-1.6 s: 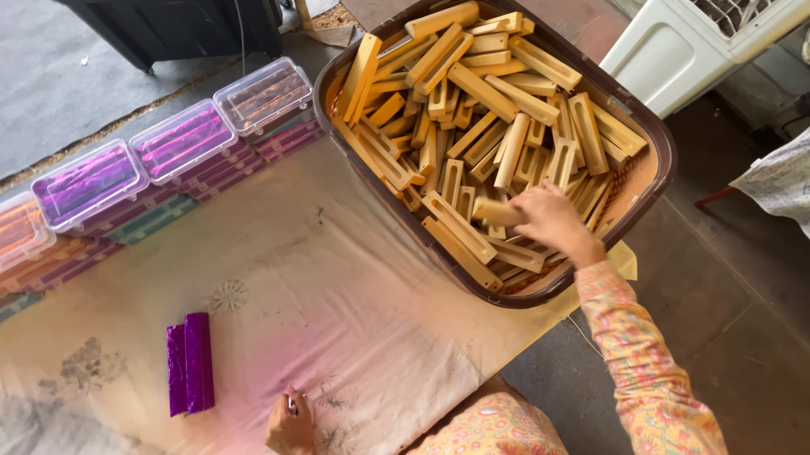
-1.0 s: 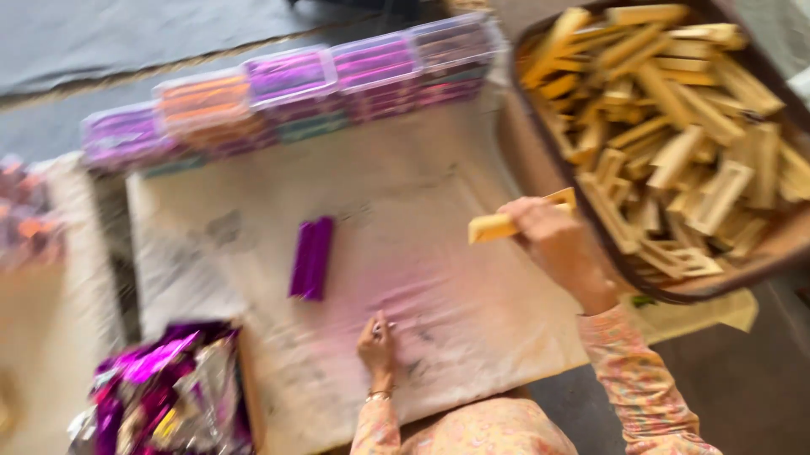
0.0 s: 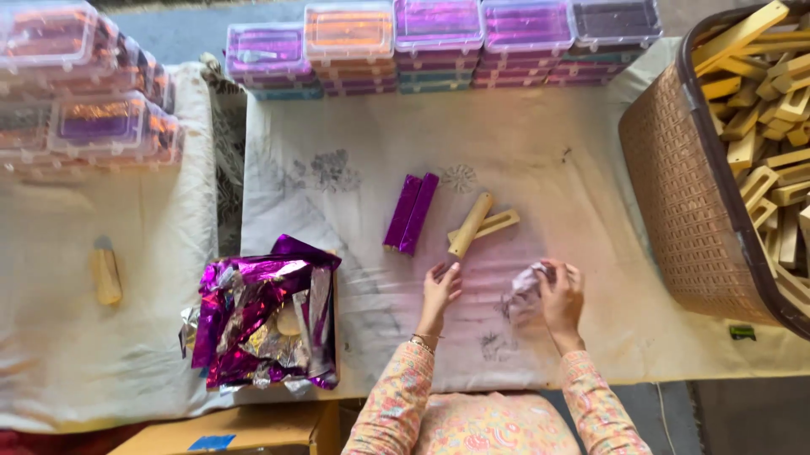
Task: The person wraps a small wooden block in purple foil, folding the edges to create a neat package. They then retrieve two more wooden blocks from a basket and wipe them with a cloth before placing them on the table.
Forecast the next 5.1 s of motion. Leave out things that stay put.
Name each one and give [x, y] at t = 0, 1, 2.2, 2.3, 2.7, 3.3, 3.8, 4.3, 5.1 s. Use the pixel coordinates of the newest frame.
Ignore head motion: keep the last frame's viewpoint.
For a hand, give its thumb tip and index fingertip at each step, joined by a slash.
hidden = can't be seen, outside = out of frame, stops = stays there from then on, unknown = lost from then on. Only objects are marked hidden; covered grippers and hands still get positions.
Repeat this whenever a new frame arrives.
slotted wooden block: [471, 224] [515, 263] stops
small white cloth: [526, 289] [499, 274] [498, 280] [529, 262] [500, 280] [496, 280] [490, 280] [494, 275] [522, 260]
left hand: [458, 266]/[449, 260] [476, 280]/[477, 275] [474, 276]/[478, 272] [478, 276]/[480, 272] [475, 278]/[478, 275] [472, 277]/[476, 273] [470, 275]/[475, 275] [475, 276]/[477, 273] [477, 277]/[480, 274]
right hand: [535, 274]/[542, 261] [504, 304]/[490, 280] [499, 288]/[493, 271] [528, 260]/[523, 249] [507, 292]/[492, 273] [498, 291]/[489, 277] [494, 298]/[482, 277] [504, 285]/[494, 268] [518, 272]/[513, 251]

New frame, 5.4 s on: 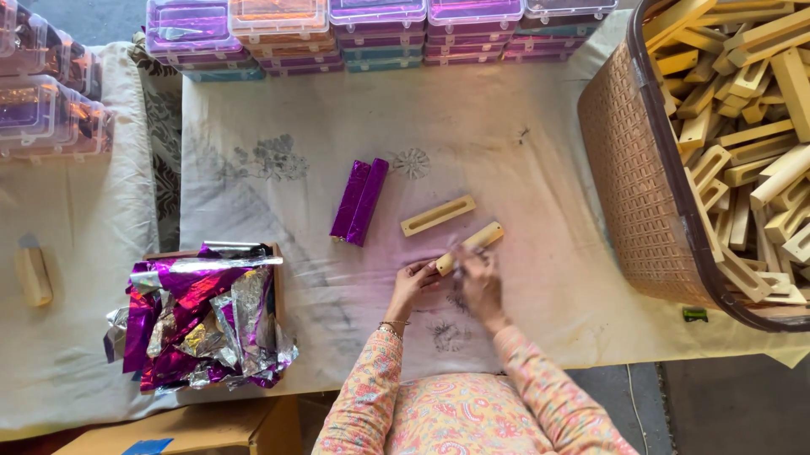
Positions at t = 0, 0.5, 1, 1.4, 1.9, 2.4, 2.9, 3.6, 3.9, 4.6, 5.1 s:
small white cloth: [459, 255] [484, 238] [496, 233] [466, 255] [445, 264] [443, 266] [449, 262] [461, 261] [470, 251] [456, 257] [459, 254]
right hand: [463, 266]/[452, 246] [485, 248]/[475, 227] [495, 244]/[487, 222] [464, 270]/[453, 249] [453, 279]/[442, 257] [447, 284]/[436, 263] [455, 277]/[447, 254] [466, 273]/[454, 254] [471, 260]/[463, 239] [459, 275]/[451, 254] [463, 265]/[456, 248]

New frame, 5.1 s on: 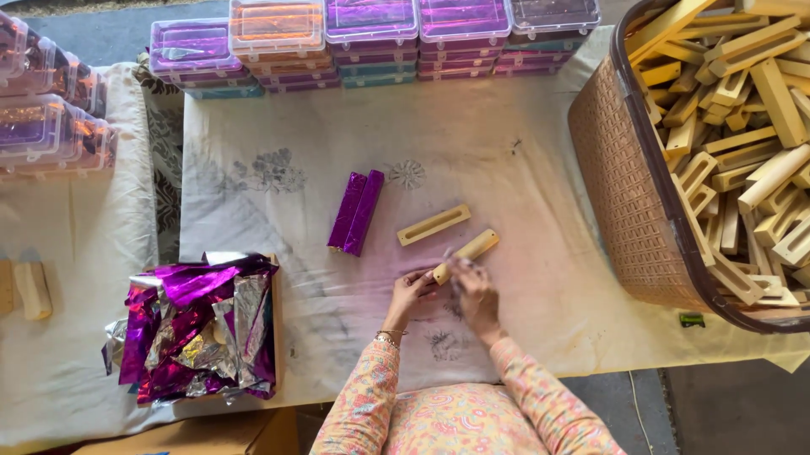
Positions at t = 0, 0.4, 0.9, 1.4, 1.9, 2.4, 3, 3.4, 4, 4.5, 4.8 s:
small white cloth: [456, 265] [489, 241] [476, 253] [445, 275] [500, 273] [448, 273] [470, 255] [442, 270] [470, 250] [478, 241] [447, 264]
left hand: [429, 272]/[434, 271] [429, 273]/[433, 271] [431, 272]/[436, 270] [429, 275]/[434, 273] [432, 272]/[430, 265] [440, 285]/[434, 265] stops
right hand: [459, 276]/[452, 259] [489, 253]/[481, 231] [479, 264]/[469, 248] [452, 279]/[443, 259] [494, 291]/[496, 269] [457, 280]/[448, 266] [474, 268]/[463, 249] [451, 277]/[445, 259] [473, 263]/[465, 249] [476, 250]/[473, 245] [450, 273]/[447, 264]

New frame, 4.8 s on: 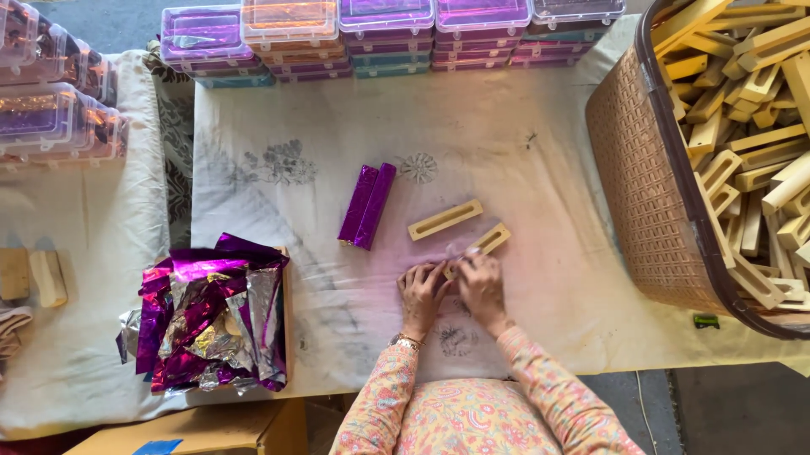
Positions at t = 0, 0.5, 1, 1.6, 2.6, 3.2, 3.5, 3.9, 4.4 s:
small white cloth: [457, 262] [459, 264] [463, 257] [452, 261] [451, 266] [451, 264] [499, 224] [475, 251] [465, 271]
right hand: [460, 271]/[457, 261] [466, 270]/[461, 260] [477, 276]/[456, 248] [462, 285]/[449, 263] [464, 280]/[448, 260] [473, 284]/[453, 260] [508, 252]/[492, 225] [486, 274]/[470, 247] [467, 280]/[462, 267]

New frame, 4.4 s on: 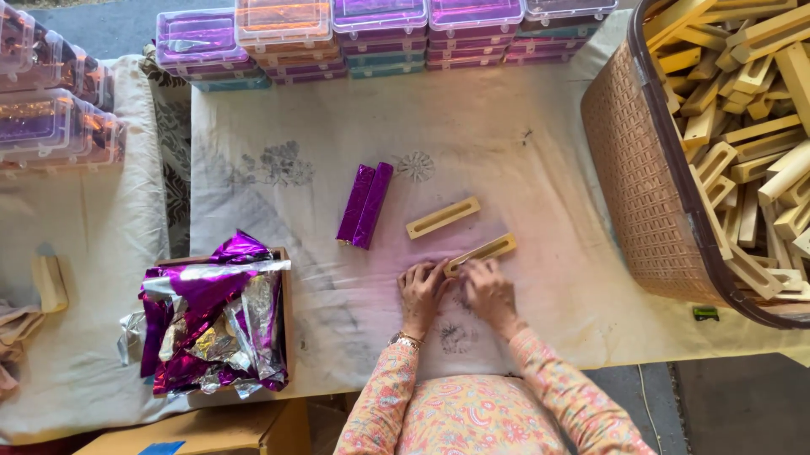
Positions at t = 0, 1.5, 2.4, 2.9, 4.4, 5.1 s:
small white cloth: [466, 269] [466, 265] [455, 266] [452, 258] [493, 221] [490, 228]
left hand: [450, 281]/[444, 258] [450, 280]/[442, 258] [442, 261]/[448, 265] stops
right hand: [467, 278]/[463, 265] [467, 279]/[463, 264] [478, 280]/[468, 255] [475, 281]/[457, 248] [506, 239]/[491, 216] [498, 246]/[485, 219]

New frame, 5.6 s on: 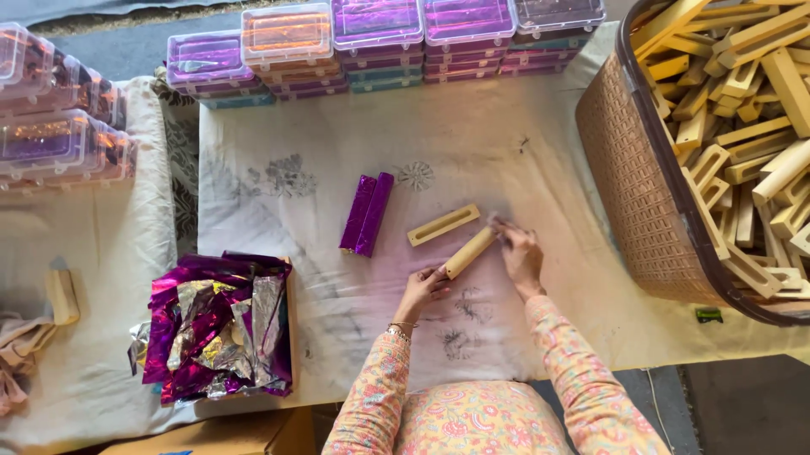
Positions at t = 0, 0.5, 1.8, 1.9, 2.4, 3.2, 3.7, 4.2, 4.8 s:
slotted wooden block: [472, 252] [481, 249] [475, 254] [477, 252] [476, 254] [532, 219] [538, 223] stops
slotted wooden block: [443, 225] [443, 225] [443, 225] [443, 225] [443, 225] [443, 225] [443, 225] [469, 253] [467, 259]
small white cloth: [497, 226] [524, 239] [486, 245] [456, 263] [477, 254] [543, 234] [522, 251] [525, 247] [478, 250]
left hand: [442, 268]/[448, 269] [453, 279]/[453, 266] [451, 280]/[436, 262] stops
right hand: [504, 238]/[492, 223] [521, 244]/[522, 235] [478, 253]/[482, 247] [459, 266]/[464, 253] [472, 260]/[474, 254] [531, 235]/[534, 220] [526, 264]/[525, 245] [526, 256]/[525, 241] [484, 253]/[483, 242]

